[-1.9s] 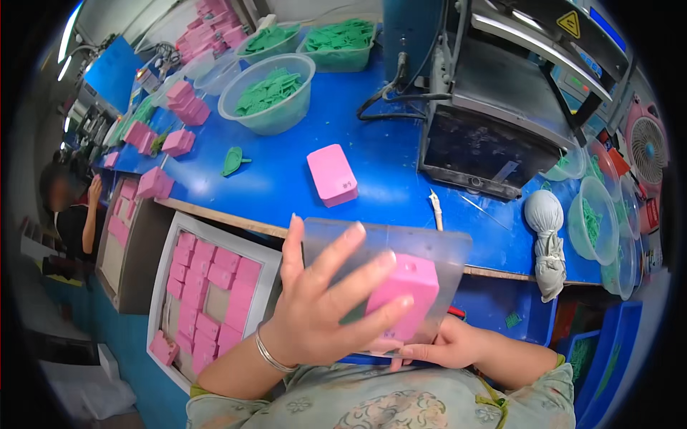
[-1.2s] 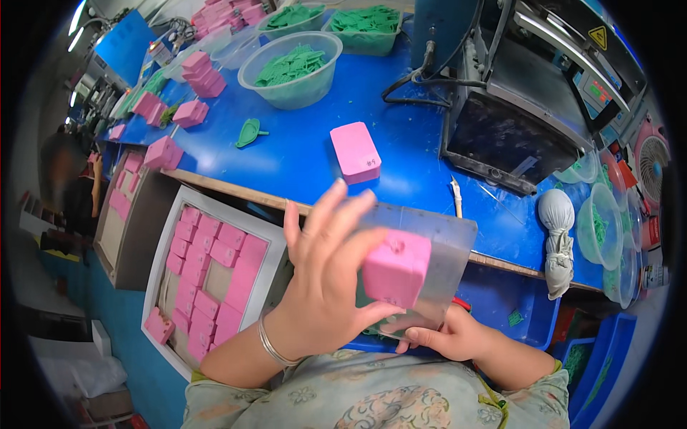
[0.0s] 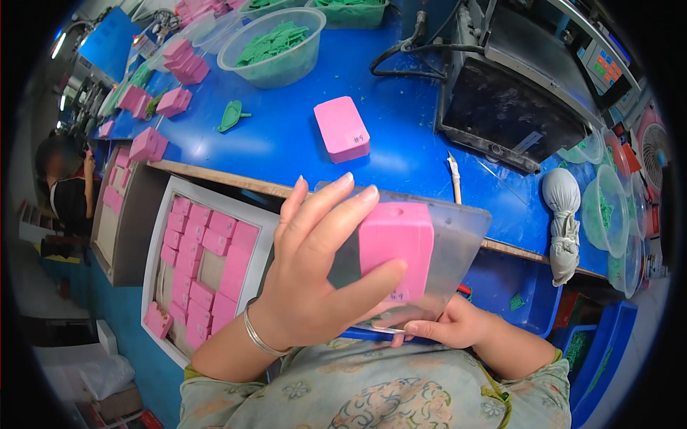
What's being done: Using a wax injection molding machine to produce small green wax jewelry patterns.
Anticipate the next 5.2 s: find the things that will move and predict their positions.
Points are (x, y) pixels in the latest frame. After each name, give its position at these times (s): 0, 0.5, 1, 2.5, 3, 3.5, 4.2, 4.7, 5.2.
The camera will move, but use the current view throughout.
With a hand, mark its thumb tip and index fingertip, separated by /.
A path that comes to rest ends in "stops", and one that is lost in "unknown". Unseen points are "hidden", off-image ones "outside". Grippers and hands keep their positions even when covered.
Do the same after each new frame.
clear acrylic plate: (403, 263) (408, 266) (567, 184) (542, 83) (534, 80) stops
pink rubber mold block: (396, 249) (415, 267) (595, 100) hidden hidden hidden hidden hidden hidden
pink rubber mold block: (341, 129) (341, 129) (345, 130) (337, 126) (289, 148) (196, 270) hidden hidden hidden
wooden-handled craft knife: (455, 182) (455, 182) (455, 182) (455, 182) (455, 182) (480, 172) (487, 171) stops
left hand: (383, 288)/(390, 261) (389, 307)/(419, 306) (365, 150)/(346, 99) (348, 146)/(334, 96) (318, 169)/(253, 114) (213, 273)/(189, 264) (195, 294)/(182, 273) (418, 343)/(433, 299) (420, 322)/(410, 275)
right hand: (407, 328)/(383, 295) (411, 331)/(392, 314) (618, 287)/(572, 209) (582, 113)/(554, 134) (551, 136)/(531, 155) (505, 204)/(505, 175) (471, 242)/(478, 232) (378, 347)/(406, 297) (421, 308)/(415, 317)

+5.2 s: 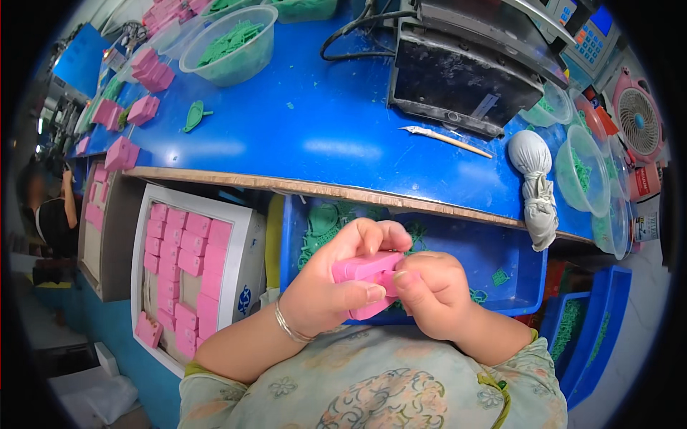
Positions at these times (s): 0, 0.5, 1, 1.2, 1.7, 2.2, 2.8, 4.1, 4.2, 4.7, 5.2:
pink rubber mold with yellow cavity: (367, 281) (314, 254) (385, 268) (380, 276) (318, 241) (350, 264) (352, 272) (362, 251) (358, 258) (358, 261) (349, 259)
pink mold insert with yellow knob: (392, 277) (447, 184) (438, 188) stops
green wax jewelry pattern: hidden hidden hidden hidden (313, 211) (335, 232) (365, 261) (364, 253) (363, 252) (357, 257) (365, 250)
left hand: (384, 296)/(372, 250) (268, 229)/(295, 255) (383, 278)/(391, 229) (390, 293)/(382, 235) (243, 195)/(322, 191) (314, 205)/(361, 198) (317, 204)/(377, 235) (383, 242)/(363, 201) (341, 221)/(358, 198) (328, 224)/(346, 187) (307, 226)/(332, 184)
right hand: (387, 283)/(384, 293) (456, 201)/(417, 212) (368, 301)/(379, 269) (384, 289)/(365, 266) (356, 314)/(365, 287) (359, 299)/(374, 283) (393, 253)/(390, 249) (367, 280)/(369, 255) (392, 261)/(392, 211) (383, 272)/(376, 254) (380, 252)/(377, 235)

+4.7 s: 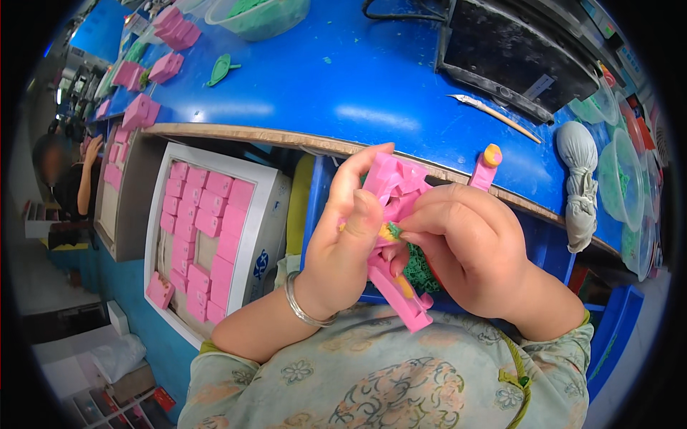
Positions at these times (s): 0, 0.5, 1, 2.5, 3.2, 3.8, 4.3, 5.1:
pink rubber mold with yellow cavity: (395, 236) (387, 233) (359, 167) (375, 125) (375, 125) (375, 125) (383, 125) (369, 189)
pink mold insert with yellow knob: (486, 167) (486, 167) (486, 167) (486, 167) (486, 167) (486, 167) (482, 177) (502, 243)
green wax jewelry pattern: (393, 231) (403, 224) (484, 142) (420, 219) (410, 207) (423, 197) hidden hidden
left hand: (366, 189)/(385, 151) (343, 188)/(371, 146) (375, 169)/(307, 91) (402, 222)/(413, 200) (410, 236)/(402, 224) (413, 232)/(407, 211) (368, 149)/(359, 89) (391, 178)/(388, 150)
right hand: (419, 251)/(416, 230) (418, 228)/(418, 208) (491, 196)/(481, 198) (435, 219)/(436, 204) (427, 235)/(416, 200) (431, 218)/(433, 203) (461, 201)/(478, 166) (495, 236)/(492, 193)

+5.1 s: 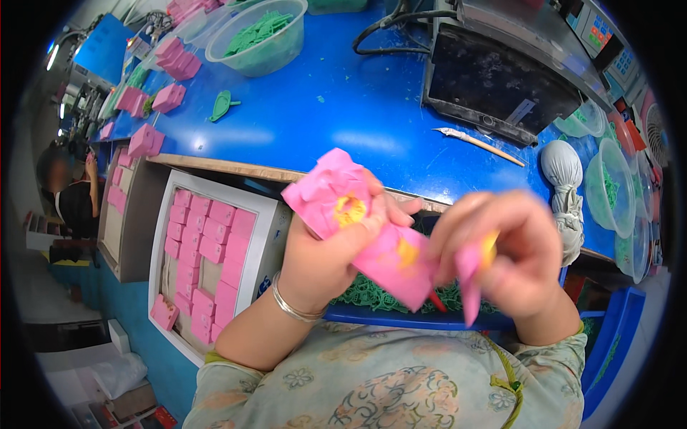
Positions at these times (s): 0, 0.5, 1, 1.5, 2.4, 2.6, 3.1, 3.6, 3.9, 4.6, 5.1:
pink rubber mold with yellow cavity: (360, 225) (304, 355) (377, 267) (371, 275) (412, 278) (410, 281) (411, 281) (402, 289) (395, 291) (398, 273) (416, 313)
pink mold insert with yellow knob: (474, 270) (454, 183) (454, 183) (454, 183) (454, 183) (454, 183) (454, 183) (454, 183) (450, 176) (410, 255) (398, 284)
white cloth powder pouch: (565, 191) (563, 169) (561, 259) (441, 260) (552, 197) stops
left hand: (379, 215)/(377, 188) (313, 381)/(347, 368) (352, 191)/(405, 229) (348, 205)/(394, 233) (398, 275)/(390, 233) (395, 273)/(389, 241) (398, 282)/(392, 240) (408, 286)/(410, 250) (402, 282)/(406, 243) (368, 267)/(391, 239) (401, 300)/(407, 271)
right hand: (469, 265)/(466, 227) (518, 203)/(551, 179) (504, 300)/(542, 262) (467, 299)/(470, 265) (424, 274)/(427, 245) (421, 278)/(424, 249) (421, 278)/(422, 246) (436, 265)/(434, 229) (457, 201)/(467, 167) (443, 277)/(439, 256) (396, 287)/(428, 261)

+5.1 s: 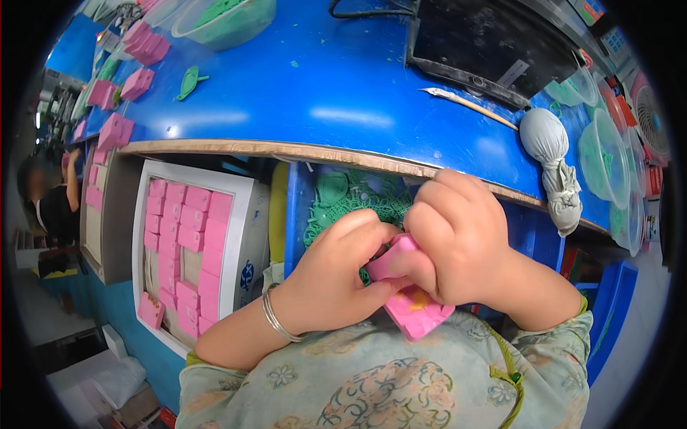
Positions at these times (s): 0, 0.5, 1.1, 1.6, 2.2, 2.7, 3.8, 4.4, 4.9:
pink rubber mold with yellow cavity: (411, 292) (415, 272) (421, 276) (381, 262) (378, 252) (390, 251) (382, 224) (408, 246) (453, 259)
left hand: (393, 278)/(398, 245) (419, 278)/(395, 250) (410, 280)/(391, 258) (383, 232)/(379, 209) (365, 211)/(381, 208) (374, 239)/(375, 206) (402, 253)/(387, 182) (422, 308)/(416, 196) (426, 291)/(459, 196)
right hand: (387, 263)/(421, 233) (390, 243)/(441, 222) (395, 260)/(428, 233) (384, 279)/(383, 255) (380, 274)/(383, 254) (384, 261)/(384, 235) (403, 240)/(415, 209) (434, 202)/(385, 201) (437, 181)/(422, 229)

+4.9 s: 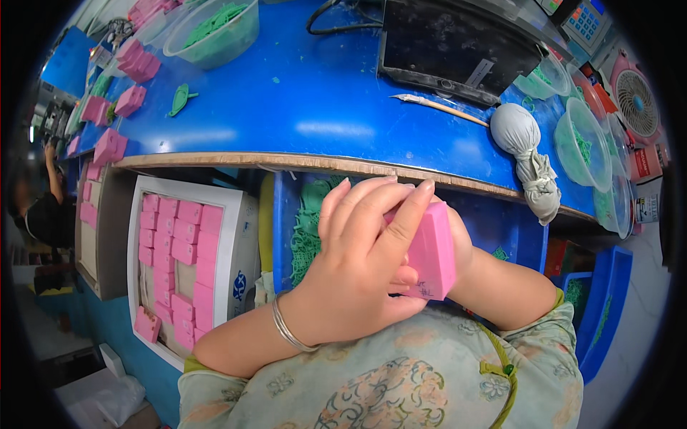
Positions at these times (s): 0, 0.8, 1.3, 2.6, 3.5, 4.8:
clear acrylic plate: (478, 11) (478, 11) (474, 18) (377, 211) (383, 216) (386, 222)
pink rubber mold block: hidden outside outside (379, 193) (391, 216) (384, 205)
pink rubber mold with yellow cavity: (428, 249) (380, 209) (260, 165) (274, 81) stops
left hand: (409, 285)/(429, 189) (365, 223)/(358, 194) (218, 185)/(273, 139) (367, 236)/(372, 197) (381, 269)/(386, 256) (365, 250)/(356, 226)
right hand: (411, 179)/(396, 223) (393, 252)/(387, 158) (556, 45)/(510, 59) (398, 281)/(367, 254) (396, 282)/(382, 277) (396, 285)/(381, 284)

